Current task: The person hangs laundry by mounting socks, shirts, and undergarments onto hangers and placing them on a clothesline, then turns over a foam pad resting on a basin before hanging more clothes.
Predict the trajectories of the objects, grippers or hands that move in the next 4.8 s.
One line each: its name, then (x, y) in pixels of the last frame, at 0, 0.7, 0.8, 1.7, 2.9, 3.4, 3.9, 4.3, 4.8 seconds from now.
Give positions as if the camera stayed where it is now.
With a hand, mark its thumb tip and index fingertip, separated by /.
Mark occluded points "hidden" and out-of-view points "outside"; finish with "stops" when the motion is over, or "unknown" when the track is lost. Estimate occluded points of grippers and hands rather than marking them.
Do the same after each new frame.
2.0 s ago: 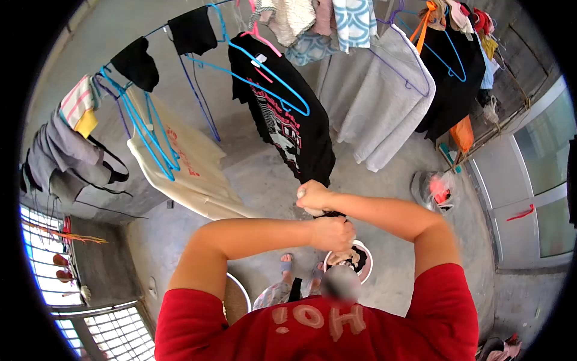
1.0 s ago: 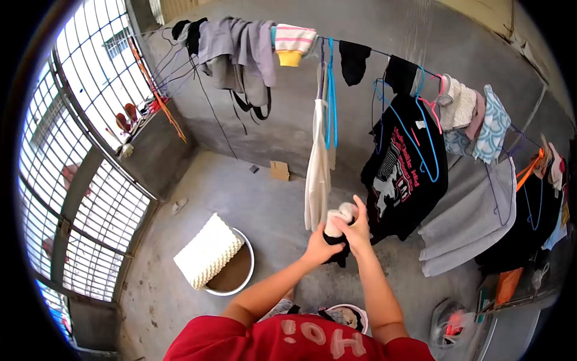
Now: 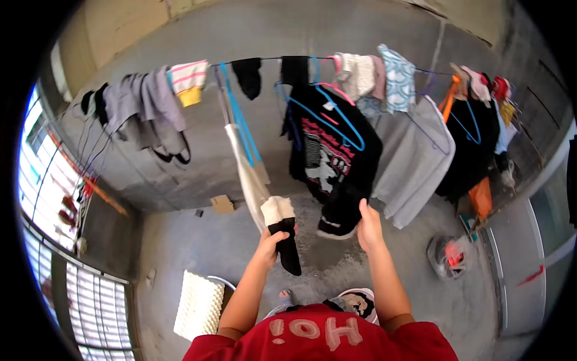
black socks with cream cuffs: (283, 235) (348, 239) (355, 239) (395, 289) (501, 271) (512, 208) (512, 168) (505, 153) (516, 157)
black socks with cream cuffs: (341, 213) (380, 243) (391, 241) (430, 301) (508, 265) (514, 199) (513, 162) (505, 147) (514, 149)
white clip hanger: hidden hidden hidden hidden (511, 103) (511, 103) (511, 103) (508, 99) (516, 126)
yellow pants: (508, 112) (508, 112) (508, 112) (508, 112) (508, 112) (508, 112) (508, 112) (508, 112) (518, 128)
left hand: (287, 234)/(290, 222) (361, 243)/(357, 229) (367, 242)/(362, 229) (398, 290)/(409, 276) (502, 275)/(503, 267) (512, 212)/(513, 205) (512, 172)/(512, 163) (505, 156)/(505, 147) (514, 159)/(518, 150)
right hand: (361, 199)/(347, 200) (388, 240)/(391, 230) (401, 243)/(406, 232) (433, 300)/(441, 299) (508, 275)/(508, 271) (520, 218)/(519, 217) (525, 147)/(525, 147) (511, 105)/(512, 105) (522, 137)/(521, 141)

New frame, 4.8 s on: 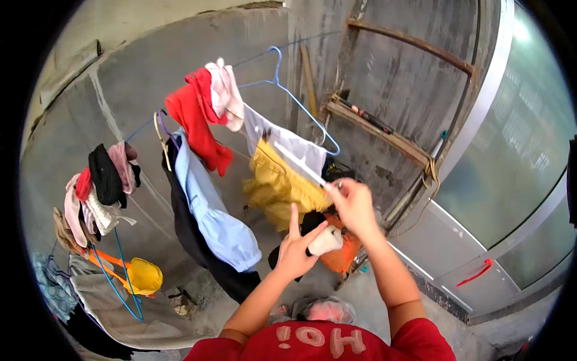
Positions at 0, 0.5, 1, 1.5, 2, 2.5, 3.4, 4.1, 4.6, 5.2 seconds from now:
black socks with cream cuffs: (322, 242) (324, 293) (353, 349) outside outside (197, 354) (173, 296) outside outside outside
black socks with cream cuffs: (312, 224) (333, 310) outside outside outside outside (213, 314) outside outside outside
white clip hanger: (298, 162) (399, 254) (381, 311) (327, 330) (311, 332) (285, 320) (126, 175) (281, 359) outside outside
yellow pants: (281, 188) (352, 272) (358, 313) (316, 333) (262, 323) (233, 286) (205, 194) stops
left hand: (315, 249)/(326, 221) (324, 296)/(327, 282) (354, 350)/(358, 318) outside/(321, 345) outside/(253, 338) outside/(159, 300) (166, 292)/(161, 267) outside/(270, 353) outside outside
right hand: (327, 186)/(334, 187) (427, 270)/(425, 271) (411, 315)/(405, 311) (332, 335)/(320, 329) (288, 304)/(283, 301) (250, 296)/(250, 288) (76, 124)/(119, 113) outside/(281, 353) outside outside

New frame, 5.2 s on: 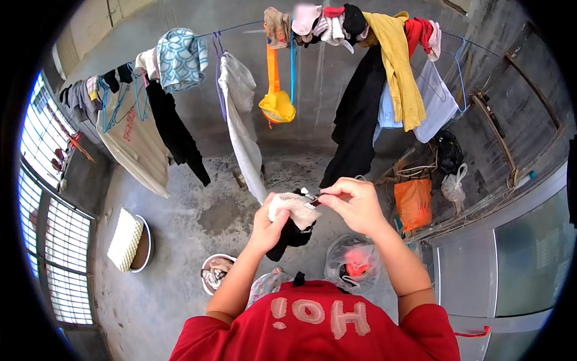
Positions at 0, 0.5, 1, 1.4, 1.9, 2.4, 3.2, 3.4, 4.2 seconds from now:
black socks with cream cuffs: (288, 220) (287, 216) (291, 227) (287, 221) (299, 211) (290, 141) (254, 187) (259, 163) (265, 148)
black socks with cream cuffs: (302, 233) (314, 231) (320, 244) (320, 237) (278, 229) (322, 224) (304, 215) (306, 223) (305, 212)
white clip hanger: (319, 197) (326, 198) (330, 214) (333, 208) (360, 214) (333, 177) (293, 199) (305, 172) (302, 162)
left hand: (288, 207)/(292, 201) (272, 187)/(286, 185) (276, 192)/(300, 191) (269, 188)/(293, 186) (265, 192)/(280, 193) (299, 219)/(320, 210) (289, 229)/(291, 205) (285, 235)/(288, 208) (298, 225)/(290, 205)
right hand: (323, 196)/(324, 193) (363, 201)/(361, 184) (363, 237)/(357, 239) (369, 230)/(362, 229) (401, 228)/(403, 220) (373, 209)/(380, 194) (339, 219)/(343, 210) (354, 198)/(354, 193) (342, 193)/(343, 188)

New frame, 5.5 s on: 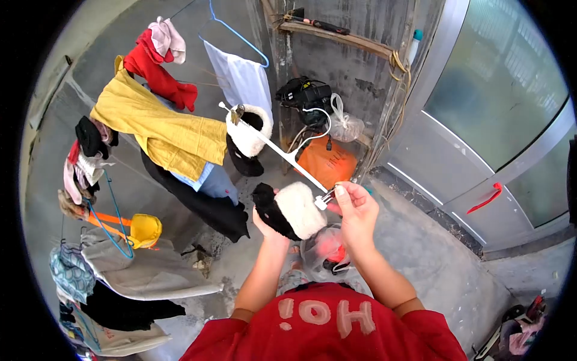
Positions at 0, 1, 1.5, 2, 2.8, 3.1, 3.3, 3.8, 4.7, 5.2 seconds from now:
black socks with cream cuffs: (247, 138) (224, 104) (233, 100) (245, 21) (211, 18) (193, 42) stops
black socks with cream cuffs: (288, 212) (269, 138) (299, 118) (310, 60) (244, 30) (249, 25) stops
white clip hanger: (288, 157) (256, 106) (284, 89) (278, 13) outside outside stops
white garment: (242, 81) (242, 81) (242, 81) (242, 81) (242, 81) (242, 81) (242, 81) (239, 78) (229, 202) (120, 113)
light blue wire hanger: (233, 34) (233, 34) (233, 34) (233, 34) (233, 34) (233, 34) (223, 24) (228, 21) (354, 181) (224, 121)
left hand: (258, 199)/(273, 188) (237, 131)/(253, 107) (284, 111)/(288, 88) (283, 101)/(278, 87) (246, 110)/(241, 99) (252, 109)/(247, 99) (258, 102)/(250, 92) (258, 102)/(255, 93) (171, 217)/(174, 184) (58, 81)/(66, 66)
right hand: (339, 186)/(337, 183) (303, 126)/(309, 120) (330, 109)/(339, 95) (318, 39)/(318, 24) (248, 3)/outside (259, 36)/(268, 27) (253, 52)/(259, 42) (254, 61)/(251, 66) (375, 221)/(373, 226) (251, 243)/(247, 242)

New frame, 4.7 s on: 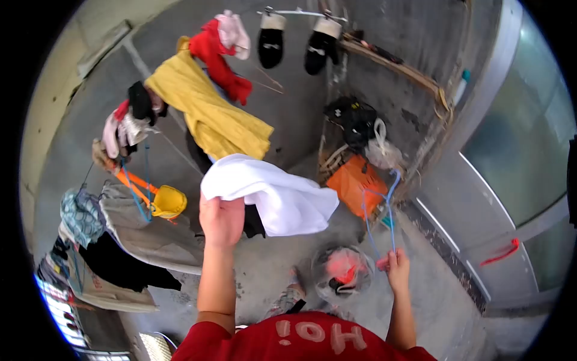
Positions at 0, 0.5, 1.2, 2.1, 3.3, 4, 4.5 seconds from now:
white garment: (269, 197) (187, 88) (196, 103) (198, 112) stops
light blue wire hanger: (383, 212) (308, 128) (258, 116) (229, 154) (222, 356) (230, 337) (230, 334)
left hand: (216, 191)/(227, 165) (135, 37)/(145, 27) (167, 79)/(169, 69) (159, 175)/(165, 166) outside (259, 347)/(263, 347) (253, 347)/(255, 350)
right hand: (392, 254)/(389, 258) (279, 237)/(275, 235) (235, 213)/(234, 211) (247, 249)/(244, 247) outside (245, 352)/(243, 352) (245, 349)/(243, 349)

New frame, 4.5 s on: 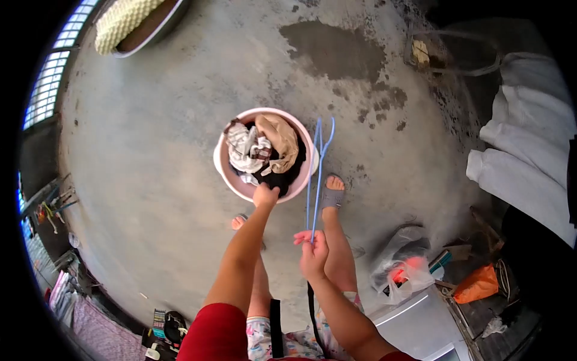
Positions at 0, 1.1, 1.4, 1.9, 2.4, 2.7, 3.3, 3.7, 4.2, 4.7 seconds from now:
light blue wire hanger: (318, 171) (153, 348) hidden hidden hidden hidden hidden hidden hidden hidden
black underwear: (275, 182) outside hidden hidden hidden hidden hidden hidden hidden hidden
left hand: (276, 187)/(268, 187) outside unknown
right hand: (304, 238)/(305, 237) outside unknown

